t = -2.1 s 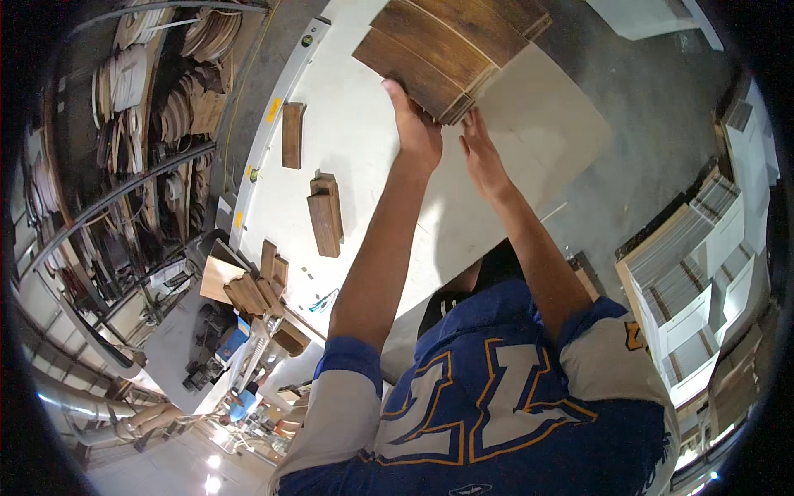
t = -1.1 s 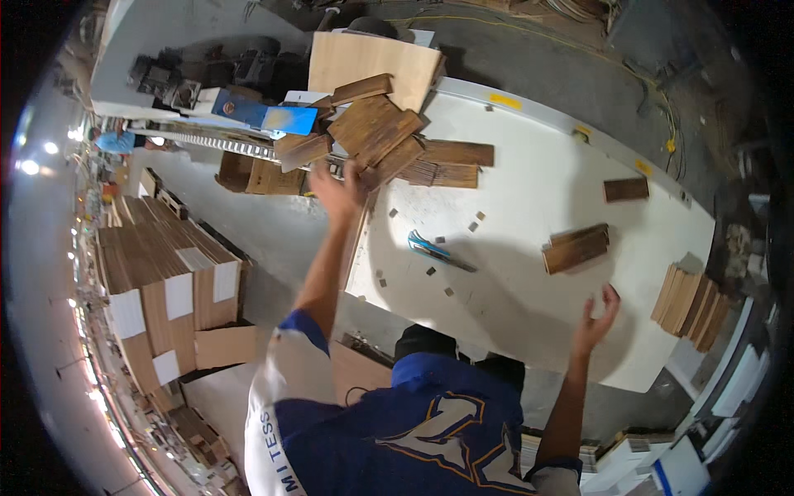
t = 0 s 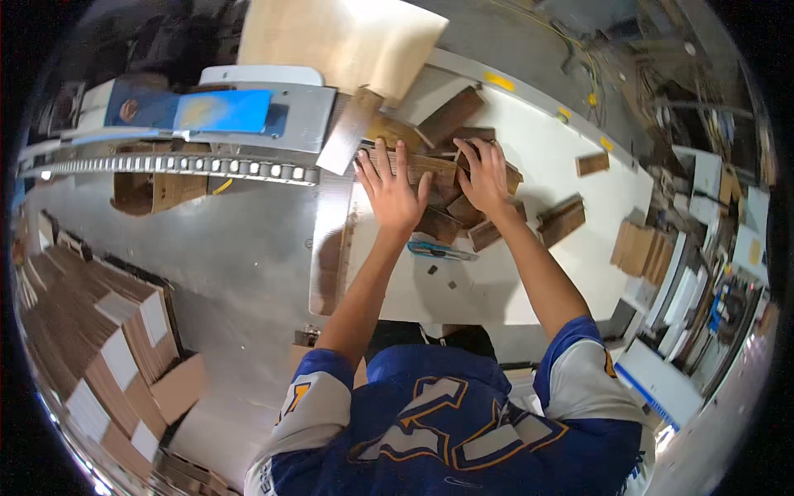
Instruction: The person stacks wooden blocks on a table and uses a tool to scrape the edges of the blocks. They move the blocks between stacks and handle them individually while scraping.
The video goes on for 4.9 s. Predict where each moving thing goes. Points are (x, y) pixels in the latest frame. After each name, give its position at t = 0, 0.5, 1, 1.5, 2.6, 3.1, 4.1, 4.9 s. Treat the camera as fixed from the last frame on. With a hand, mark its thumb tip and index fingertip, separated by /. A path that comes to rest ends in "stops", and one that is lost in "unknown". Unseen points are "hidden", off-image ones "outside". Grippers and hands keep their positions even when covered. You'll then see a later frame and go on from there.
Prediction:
dark wooden block: hidden (499, 221) (508, 290) (503, 283) (513, 298) stops
golden-brown wooden block: hidden (363, 104) (485, 105) (579, 221) (570, 232) stops
bunch of wooden blocks: hidden hidden hidden hidden hidden hidden (467, 212) (486, 202)
left hand: (419, 170)/(391, 140) (362, 124)/(337, 98) (486, 120)/(462, 96) (567, 227)/(562, 208) (445, 188)/(448, 154) (485, 188)/(475, 157) (457, 203)/(452, 168) (347, 139)/(374, 103)
right hand: (457, 166)/(454, 137) (477, 237)/(492, 206) (478, 297)/(489, 273) (504, 310)/(532, 282) (496, 298)/(507, 275) (484, 260)/(493, 242) (479, 234)/(482, 192) (499, 213)/(502, 188)

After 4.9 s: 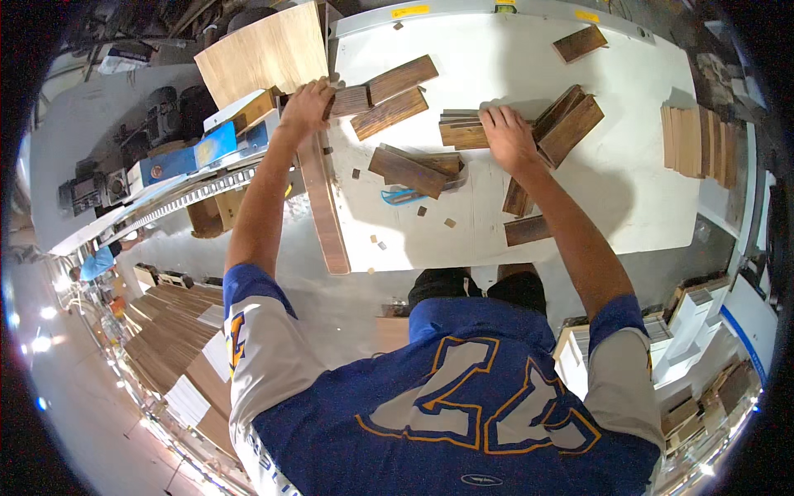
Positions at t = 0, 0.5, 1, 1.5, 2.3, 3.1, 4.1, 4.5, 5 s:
bunch of wooden blocks: (471, 129) (460, 130) (458, 125) (451, 135) (456, 124) (433, 121) (628, 149) (653, 134) (654, 128)
long wooden block: (388, 113) (388, 113) (388, 113) (388, 113) (403, 123) hidden hidden hidden hidden
left hand: (324, 123)/(331, 86) (366, 92)/(354, 60) (412, 102)/(391, 73) (416, 100)/(395, 66) (421, 102)/(407, 83) (374, 158)/(370, 146) (629, 156)/(615, 141) (657, 134)/(627, 115) (649, 79)/(632, 80)
right hand: (492, 136)/(483, 108) (478, 141)/(468, 117) (470, 132)/(460, 112) (465, 140)/(452, 123) (469, 150)/(465, 102) (457, 157)/(465, 93) (642, 203)/(630, 190) (655, 197)/(637, 182) (644, 140)/(636, 149)

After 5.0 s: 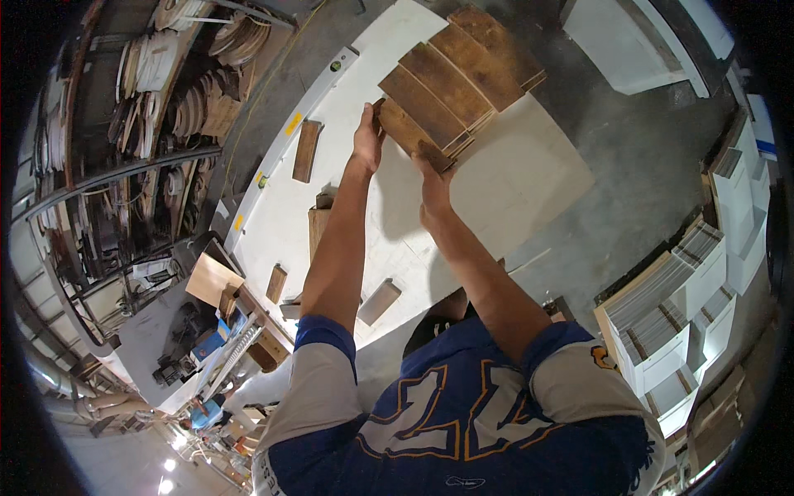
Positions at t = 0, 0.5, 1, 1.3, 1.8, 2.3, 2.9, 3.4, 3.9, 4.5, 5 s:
blue-handled knife: (305, 322) (305, 322) (309, 320) (316, 310) (334, 321) (318, 345) (289, 387) (303, 371) (317, 354) (307, 297) (305, 313)
dark wooden block: (380, 301) (380, 301) (401, 287) (425, 276) (397, 300) (318, 351) (298, 373) (325, 373) (319, 373) (394, 285) (360, 315)
brown wooden block: (297, 311) (297, 311) (297, 311) (297, 311) (297, 311) (297, 311) (297, 311) (297, 311) (297, 311) (299, 305) (327, 318)
left hand: (367, 102)/(382, 103) (346, 233)/(346, 229) (320, 314)/(308, 313) (329, 307)/(314, 303) (352, 321)/(350, 311) (315, 353)/(305, 336) (306, 381)/(301, 359) (323, 337)/(323, 322) (340, 351)/(320, 335) (323, 305)/(303, 288) (325, 306)/(324, 303)
right hand: (416, 156)/(442, 154) (435, 219)/(445, 214) (400, 278)/(446, 277) (421, 260)/(467, 248) (403, 277)/(407, 262) (320, 326)/(316, 307) (316, 353)/(312, 334) (338, 356)/(336, 335) (334, 344)/(330, 325) (385, 261)/(401, 241) (336, 320)/(342, 295)

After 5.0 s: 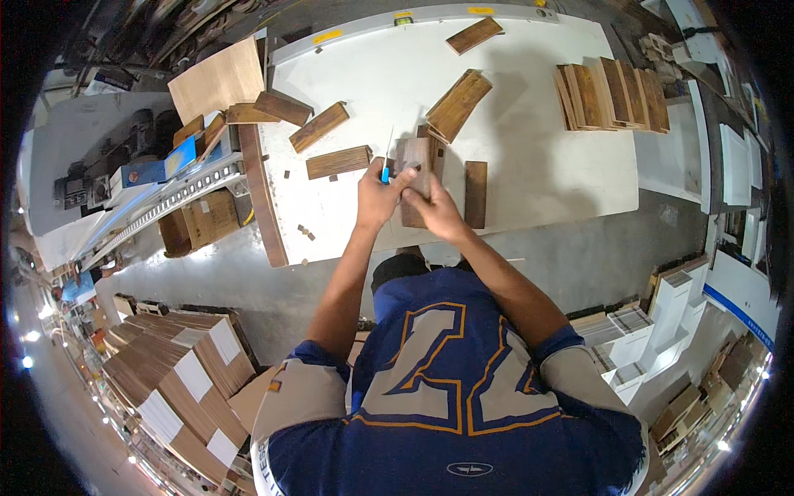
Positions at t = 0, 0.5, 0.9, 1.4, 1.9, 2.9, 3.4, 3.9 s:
blue-handled knife: (387, 161) (349, 154) (411, 155) (400, 186) (406, 196) (385, 148) (442, 109) (451, 159)
brown wooden block: (417, 181) (481, 186) (484, 174) (484, 174) (484, 174) (484, 174) hidden hidden
brown wooden block: (339, 162) (347, 159) (438, 183) (434, 175) (440, 182) (461, 216) (477, 184) (486, 210)
golden-brown wooden block: (459, 105) (459, 105) (459, 105) (459, 105) (459, 105) (459, 105) (459, 97) (492, 161)
left hand: (410, 170)/(394, 170) (358, 169)/(340, 149) (420, 172)/(407, 177) (398, 196)/(399, 179) (399, 206)/(399, 190) (399, 156)/(383, 141) (452, 132)/(423, 115) (453, 180)/(441, 150)
right hand: (406, 194)/(411, 175) (456, 193)/(494, 175) (420, 188)/(421, 163) (422, 192)/(439, 174) (432, 206)/(439, 188) (447, 216)/(461, 202) (465, 169)/(501, 158) (472, 159)/(484, 157)

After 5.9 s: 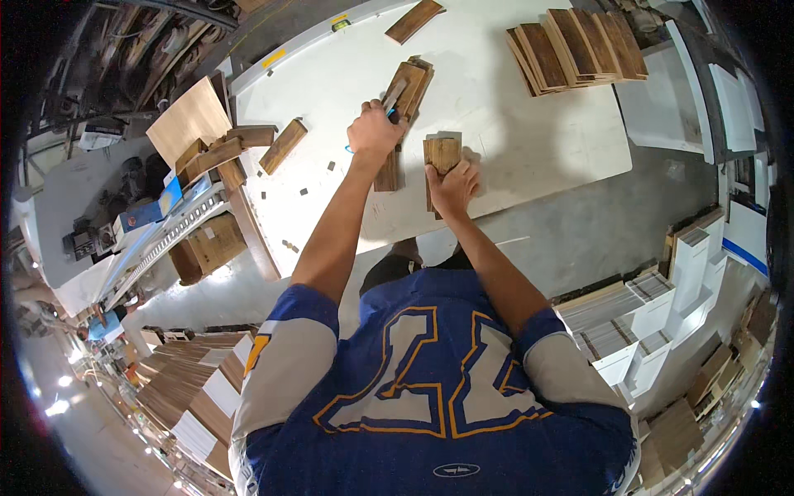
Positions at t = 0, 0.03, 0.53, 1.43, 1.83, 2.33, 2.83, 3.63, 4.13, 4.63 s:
blue-handled knife: (392, 102) (391, 101) (372, 161) (297, 176) (393, 176) (384, 134) (409, 156) (363, 175) (342, 172) (395, 185)
golden-brown wooden block: (443, 171) (443, 172) (388, 192) (388, 192) hidden hidden hidden hidden hidden hidden
golden-brown wooden block: (404, 94) (402, 94) (417, 138) (377, 216) (416, 183) (448, 166) (429, 198) stops
brown wooden block: (387, 169) (387, 169) (387, 169) (387, 169) (387, 169) (390, 156) (417, 116) (410, 151) (415, 202) (434, 195)
left hand: (410, 123)/(375, 110) (407, 123)/(375, 111) (380, 179)/(368, 153) (307, 191)/(307, 173) (390, 198)/(375, 168) (409, 148)/(371, 133) (419, 163)/(390, 156) (356, 200)/(355, 172) (346, 184)/(345, 170) (392, 193)/(384, 168)
right hand: (432, 165)/(465, 157) (434, 161)/(469, 152) (406, 139)/(415, 138) (383, 215)/(400, 189) (412, 182)/(426, 176) (431, 178)/(459, 160) (455, 123)/(435, 120) (391, 170)/(411, 152) (404, 212)/(410, 188) (417, 200)/(427, 184)

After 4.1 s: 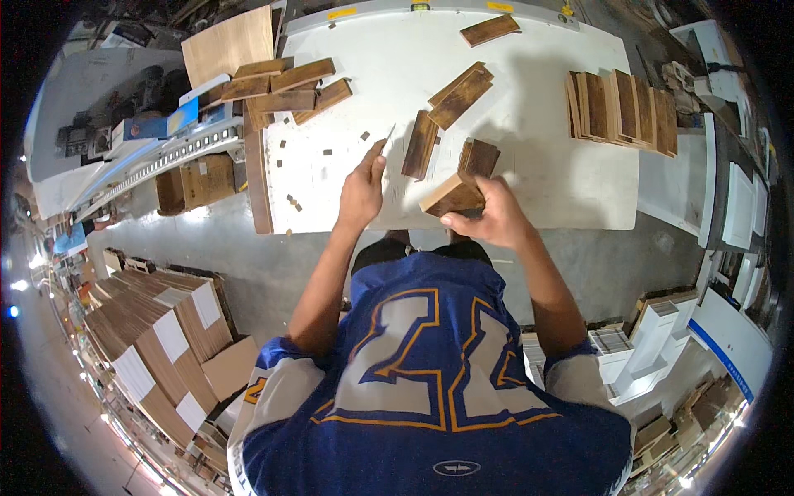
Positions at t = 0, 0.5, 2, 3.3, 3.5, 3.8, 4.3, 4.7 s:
blue-handled knife: (386, 144) (435, 174) (415, 176) (440, 178) (464, 188) (461, 147) (456, 103) (445, 133)
brown wooden block: (453, 196) (464, 195) (488, 152) (488, 152) (488, 152) (488, 152) hidden hidden
brown wooden block: (419, 145) (419, 145) (450, 180) (483, 201) (483, 204) (481, 212) (469, 174) (469, 191)
golden-brown wooden block: (462, 97) (462, 97) (462, 97) (462, 97) (462, 97) (462, 97) (470, 90) (476, 112)
left hand: (389, 157)/(387, 143) (430, 181)/(429, 155) (409, 188)/(412, 169) (424, 201)/(425, 169) (448, 205)/(455, 173) (424, 159)/(422, 137) (466, 121)/(440, 93) (463, 151)/(439, 135)
right hand: (446, 201)/(453, 181) (449, 195)/(461, 183) (435, 171)/(438, 157) (465, 190)/(470, 175) (470, 188)/(476, 174) (464, 198)/(472, 187) (456, 164)/(495, 157) (494, 141)/(486, 125)

